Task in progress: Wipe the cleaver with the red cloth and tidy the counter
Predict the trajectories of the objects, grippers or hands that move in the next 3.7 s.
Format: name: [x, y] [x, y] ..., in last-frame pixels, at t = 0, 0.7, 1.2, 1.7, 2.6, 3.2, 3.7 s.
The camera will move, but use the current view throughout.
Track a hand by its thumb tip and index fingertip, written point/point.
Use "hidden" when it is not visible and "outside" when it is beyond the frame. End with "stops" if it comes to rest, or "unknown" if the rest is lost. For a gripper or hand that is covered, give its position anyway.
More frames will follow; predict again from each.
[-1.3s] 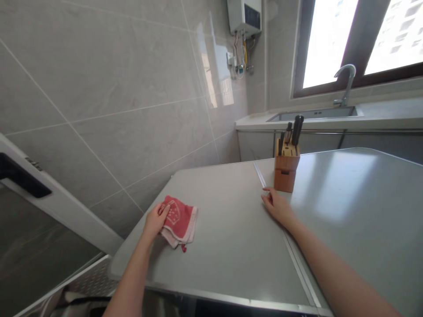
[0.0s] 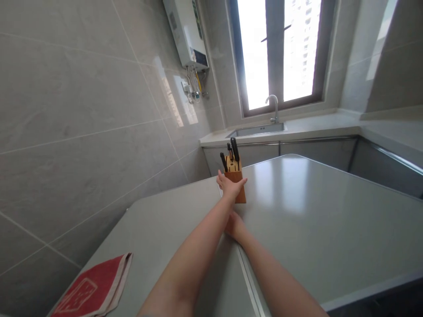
wooden knife block with black-handled knives: [235, 179] [221, 177] [155, 194] [118, 222] [115, 223] [110, 226] [110, 226]
left hand: [245, 178]/[220, 171] [223, 170]/[210, 168] [155, 187]/[139, 186] [118, 212]/[97, 217] [117, 224]/[92, 230] [161, 229]/[152, 221] [191, 225]/[191, 217]

